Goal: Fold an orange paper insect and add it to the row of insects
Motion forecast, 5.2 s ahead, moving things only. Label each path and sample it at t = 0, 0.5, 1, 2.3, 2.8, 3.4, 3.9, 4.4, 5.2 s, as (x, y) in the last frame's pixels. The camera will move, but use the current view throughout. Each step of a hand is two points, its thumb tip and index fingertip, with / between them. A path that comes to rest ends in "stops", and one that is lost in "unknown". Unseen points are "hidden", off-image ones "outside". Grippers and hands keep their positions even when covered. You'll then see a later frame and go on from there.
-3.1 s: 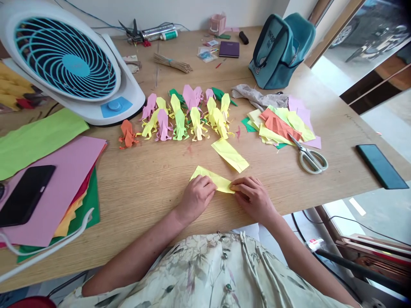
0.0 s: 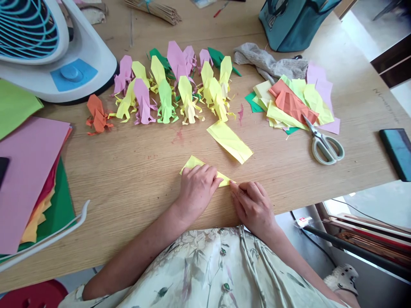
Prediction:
yellow folding paper: (209, 170) (207, 170) (205, 173) (210, 178) (210, 179) (218, 162) (219, 165) (218, 161) (213, 167)
left hand: (219, 178)/(213, 181) (218, 178)/(215, 174) (224, 204)/(229, 186) (202, 208)/(209, 192) (203, 196)/(203, 187) (224, 187)/(218, 168) (206, 176)/(199, 179) (205, 175)/(200, 178) (202, 173)/(194, 181)
right hand: (236, 194)/(228, 183) (234, 196)/(229, 183) (236, 196)/(229, 185) (229, 196)/(231, 187) (218, 190)/(224, 185) (222, 184)/(224, 181) (207, 183)/(210, 187) (206, 180)/(210, 186) (204, 185)/(211, 189)

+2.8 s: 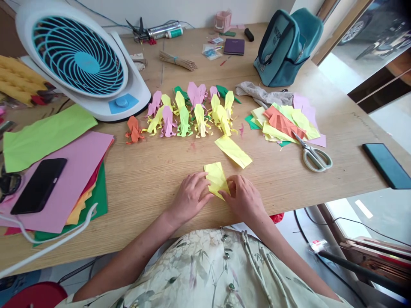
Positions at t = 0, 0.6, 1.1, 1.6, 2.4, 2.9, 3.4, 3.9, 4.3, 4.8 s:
yellow folding paper: (216, 180) (224, 163) (225, 165) (223, 163) (219, 167) (205, 154) (209, 156) (211, 159) (212, 157) (206, 163)
white-handled scissors: (313, 154) (313, 154) (313, 154) (313, 154) (313, 154) (309, 152) (317, 159) (248, 199) (234, 204) (229, 200)
left hand: (211, 193)/(211, 186) (228, 181)/(223, 169) (214, 172)/(209, 177) (214, 171)/(209, 176) (212, 170)/(204, 178) (199, 158)/(197, 166) (208, 167)/(206, 161) (205, 167)/(202, 169) stops
right hand: (223, 189)/(228, 185) (226, 180)/(228, 180) (215, 180)/(217, 185) (215, 177)/(217, 184) (213, 180)/(217, 186) (311, 162)/(315, 159) (317, 165)/(324, 164) (243, 206)/(244, 211) (227, 209)/(228, 213) (221, 204)/(229, 214)

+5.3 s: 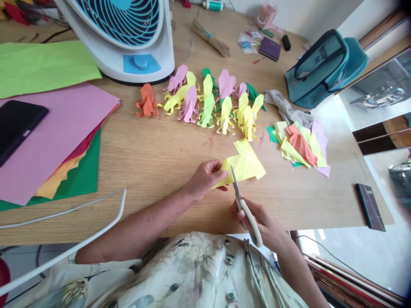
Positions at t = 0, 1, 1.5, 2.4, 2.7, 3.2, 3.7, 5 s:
yellow folding paper: (231, 169) (231, 168) (231, 171) (224, 175) (221, 168) (221, 161) (232, 180) (220, 189)
white-handled scissors: (243, 208) (242, 205) (241, 202) (241, 200) (257, 201) (294, 187) (299, 192) (299, 192)
left hand: (232, 174)/(228, 175) (231, 173)/(227, 174) (234, 176)/(226, 176) (235, 176)/(226, 177) (231, 167)/(219, 169) (230, 165)/(220, 162) (238, 187)/(226, 185) (215, 198)/(220, 188)
right hand: (236, 210)/(235, 218) (235, 208)/(236, 218) (234, 206)/(234, 215) (234, 202)/(234, 212) (250, 205)/(252, 209) (293, 195)/(298, 194) (235, 188)/(236, 189) (229, 191)/(223, 186)

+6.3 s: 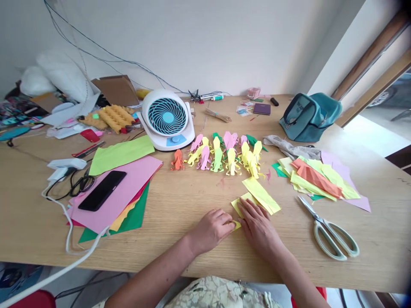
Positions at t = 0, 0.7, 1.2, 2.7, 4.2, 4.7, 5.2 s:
long yellow paper strip: (261, 196) (269, 190) stops
short creased yellow paper piece: (243, 203) (273, 209) stops
left hand: (233, 229)/(234, 227) (228, 226)/(230, 227) (229, 228)/(232, 229) (225, 219)/(224, 224) (221, 236)/(233, 228) stops
right hand: (241, 218)/(236, 205) (246, 230)/(242, 232) (241, 229)/(239, 231) (237, 226)/(242, 232) (238, 225)/(241, 232) (249, 239)/(243, 235) (247, 242)/(240, 228)

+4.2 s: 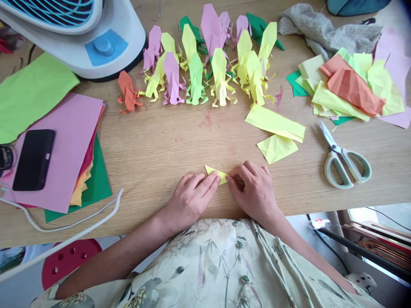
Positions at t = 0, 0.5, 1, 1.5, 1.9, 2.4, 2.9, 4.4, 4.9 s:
yellow folding paper: (217, 175) (220, 175) (219, 174) (225, 176) (233, 175) (234, 174) (234, 174) (225, 179) (226, 179)
left hand: (209, 191)/(224, 180) (209, 190)/(223, 181) (211, 191)/(222, 179) (219, 179)/(222, 173) (229, 176)/(226, 179) (231, 174)/(228, 176) (230, 173)/(227, 176) (217, 174)/(214, 179) (216, 174)/(214, 179)
right hand: (230, 175)/(234, 180) (243, 189)/(236, 185) (241, 190)/(232, 179) (242, 184)/(236, 179) (244, 188)/(236, 181) (245, 191)/(235, 177) (244, 189)/(234, 175) stops

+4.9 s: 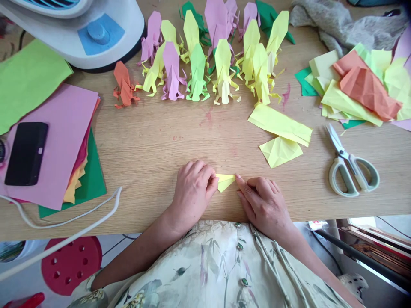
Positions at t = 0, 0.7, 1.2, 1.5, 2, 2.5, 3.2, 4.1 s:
yellow folding paper: (225, 181) (229, 179) (220, 178) (224, 179) (226, 181) (226, 181) (220, 176) (210, 182)
left hand: (215, 176)/(213, 182) (223, 190)/(231, 178) (221, 197)/(227, 181) (221, 199)/(227, 180) (214, 198)/(225, 181) (221, 200)/(221, 178) (224, 203)/(219, 174) (212, 174)/(213, 175)
right hand: (242, 192)/(236, 176) (242, 191)/(236, 177) (241, 191)/(236, 177) (241, 191)/(236, 176) (240, 192)/(235, 176) (240, 192)/(236, 176) (239, 189)/(236, 175) (220, 172)/(218, 169)

